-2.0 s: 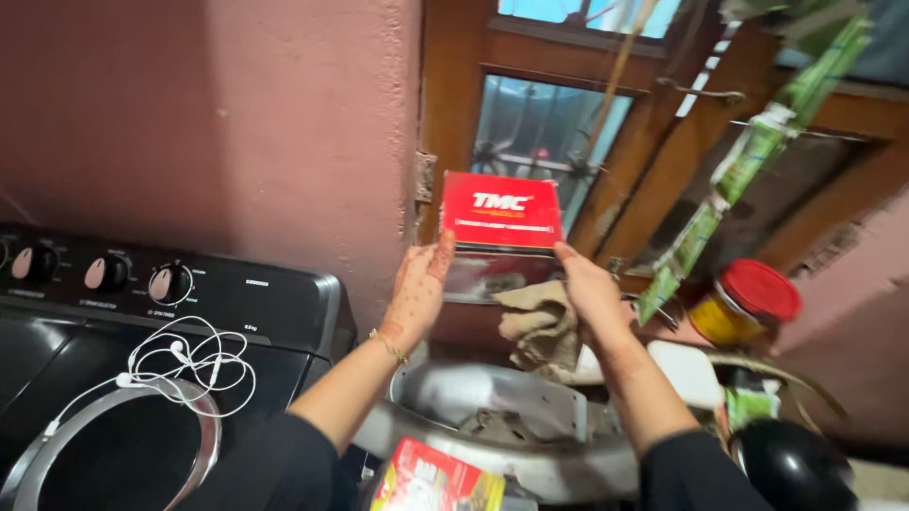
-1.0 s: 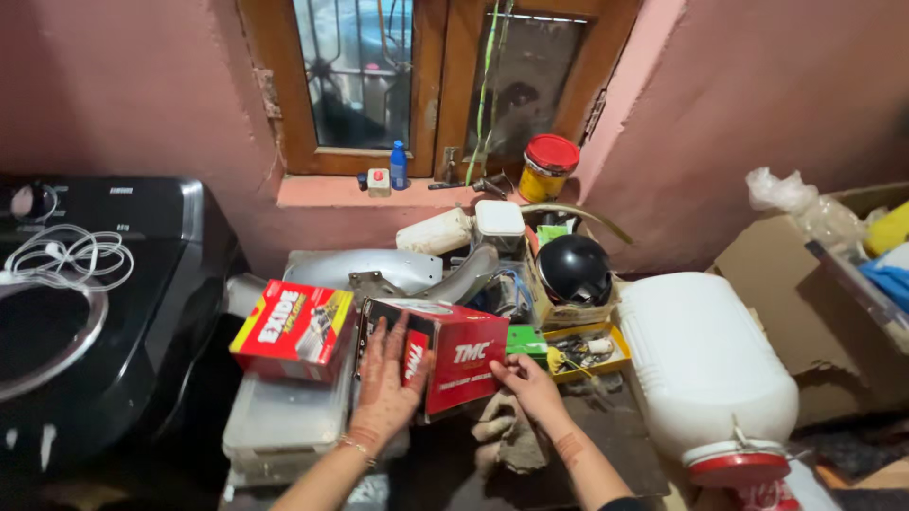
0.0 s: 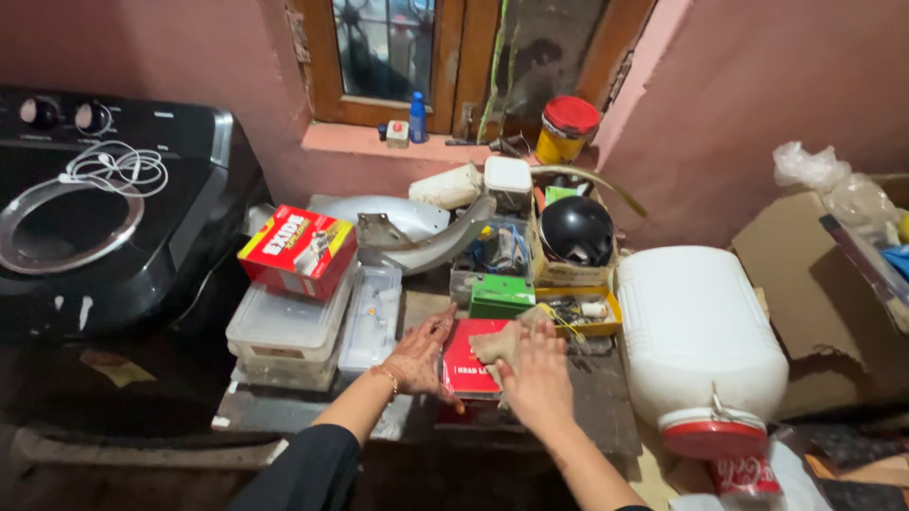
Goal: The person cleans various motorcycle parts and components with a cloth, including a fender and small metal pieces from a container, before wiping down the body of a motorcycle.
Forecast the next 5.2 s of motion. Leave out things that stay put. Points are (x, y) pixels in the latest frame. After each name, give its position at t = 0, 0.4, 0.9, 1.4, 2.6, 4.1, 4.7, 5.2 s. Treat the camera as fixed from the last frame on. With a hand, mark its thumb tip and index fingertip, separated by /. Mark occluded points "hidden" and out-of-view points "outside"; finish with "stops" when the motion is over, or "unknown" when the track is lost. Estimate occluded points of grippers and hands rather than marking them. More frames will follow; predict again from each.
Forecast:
red TMC headlamp box: (480, 362) (498, 360) (499, 339) (551, 277) (530, 239) (447, 237) (255, 89) (322, 97)
beige cleaning cloth: (497, 345) (464, 356) (476, 337) (484, 297) (625, 213) (556, 296) (385, 203) (420, 188)
left hand: (460, 407)/(451, 301) (449, 402)/(454, 300) (467, 400)/(456, 305) (479, 251)/(452, 237) (498, 307)/(448, 214) (387, 334)/(353, 220) (284, 129)/(218, 87) (315, 111)/(285, 58)
right hand: (501, 356)/(526, 322) (476, 390)/(470, 361) (481, 385)/(464, 356) (505, 340)/(512, 320) (666, 179)/(665, 170) (523, 277)/(518, 264) (354, 196)/(355, 198) (402, 181)/(414, 165)

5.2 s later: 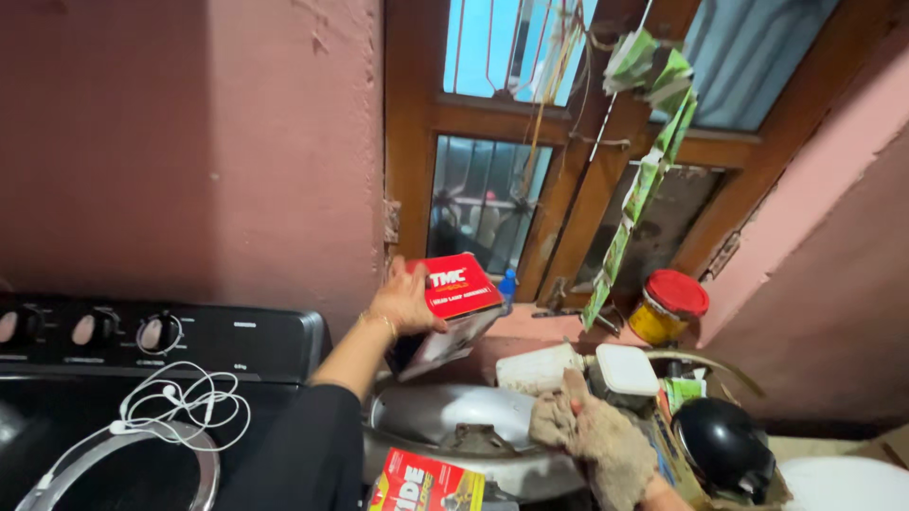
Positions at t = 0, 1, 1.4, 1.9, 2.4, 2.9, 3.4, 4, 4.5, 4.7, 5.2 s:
red TMC headlamp box: (449, 305) (457, 276) hidden hidden hidden hidden hidden hidden hidden hidden hidden
beige cleaning cloth: (594, 433) (613, 381) outside hidden hidden hidden hidden hidden hidden hidden hidden
left hand: (444, 324)/(405, 261) (450, 289)/(459, 260) (748, 169)/(787, 54) unknown
right hand: (570, 423)/(575, 397) (584, 330)/(571, 348) outside unknown

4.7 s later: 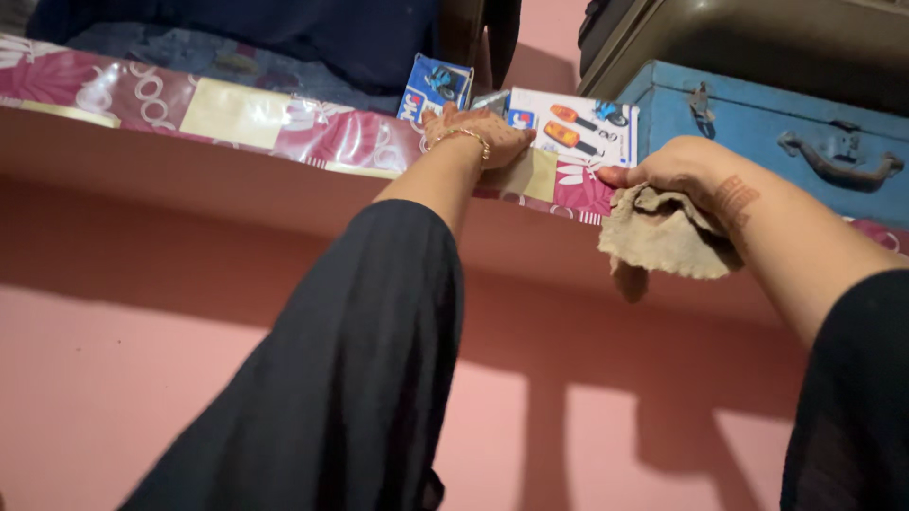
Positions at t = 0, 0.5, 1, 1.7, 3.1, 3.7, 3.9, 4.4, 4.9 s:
beige cleaning cloth: (663, 237) (635, 267) (412, 473) hidden hidden hidden hidden hidden hidden
white and blue indicator box: (571, 131) (574, 136) outside hidden hidden hidden hidden hidden hidden
left hand: (538, 134)/(495, 126) (533, 108)/(474, 82) outside unknown
right hand: (596, 183)/(621, 197) (633, 166)/(642, 152) outside/(407, 505) unknown

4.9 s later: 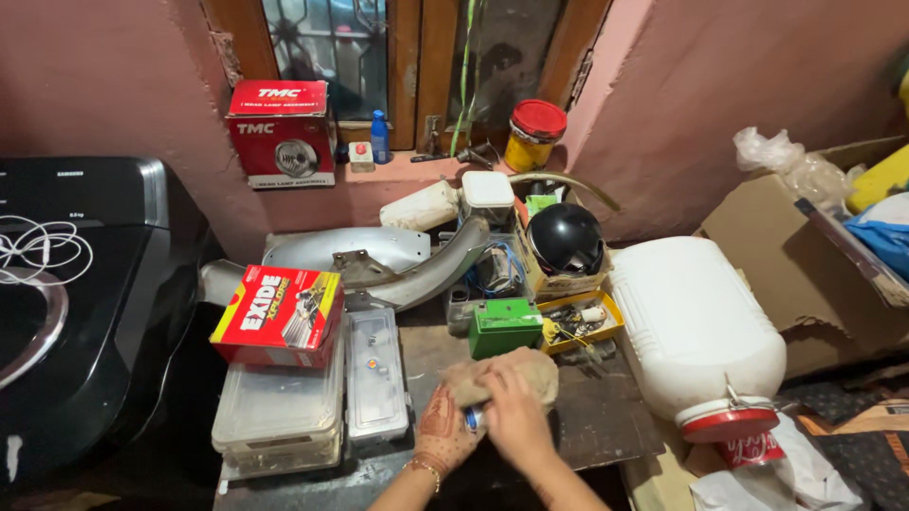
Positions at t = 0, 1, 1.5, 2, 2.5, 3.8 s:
beige cleaning cloth: (504, 376) (323, 410) hidden hidden hidden hidden
white and blue indicator box: (483, 412) (436, 437) hidden hidden hidden hidden
left hand: (484, 423)/(456, 385) (334, 480)/(256, 424) unknown
right hand: (492, 400)/(485, 378) (347, 385)/(313, 374) unknown

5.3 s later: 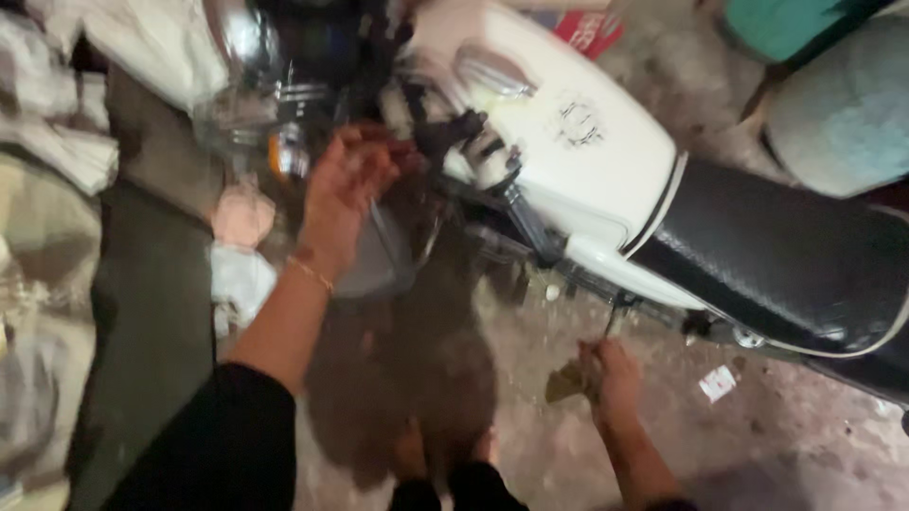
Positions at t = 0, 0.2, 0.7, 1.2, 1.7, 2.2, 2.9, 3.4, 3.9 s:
beige cleaning cloth: (571, 379) (536, 348) (433, 218) (458, 195) (436, 165) (330, 290) outside hidden hidden
left hand: (359, 155)/(369, 143) (346, 197)/(365, 195) (337, 265)/(344, 260) (332, 220)/(334, 214) (338, 194)/(333, 184) (179, 308)/(206, 297) outside unknown
right hand: (604, 340)/(591, 343) (541, 297)/(545, 301) (438, 223)/(428, 197) (456, 178)/(458, 172) (441, 169)/(445, 164) (339, 286)/(333, 273) unknown

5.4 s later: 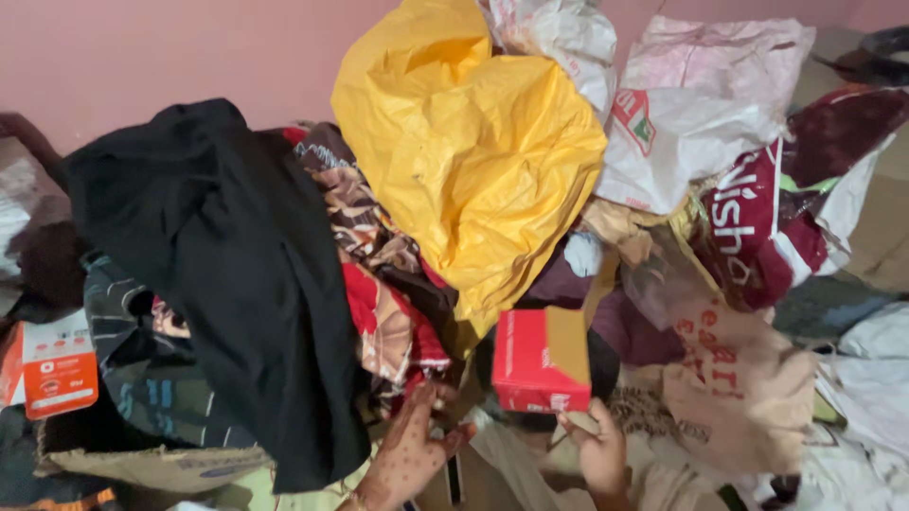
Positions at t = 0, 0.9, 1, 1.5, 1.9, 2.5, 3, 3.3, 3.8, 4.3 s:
beige cleaning cloth: (571, 468) outside outside outside outside outside outside outside outside outside
red Kiton horn box: (541, 359) outside outside outside outside outside outside outside stops
left hand: (469, 431)/(452, 397) outside outside outside outside outside outside outside outside outside
right hand: (564, 418)/(568, 405) outside outside outside outside outside outside outside outside outside

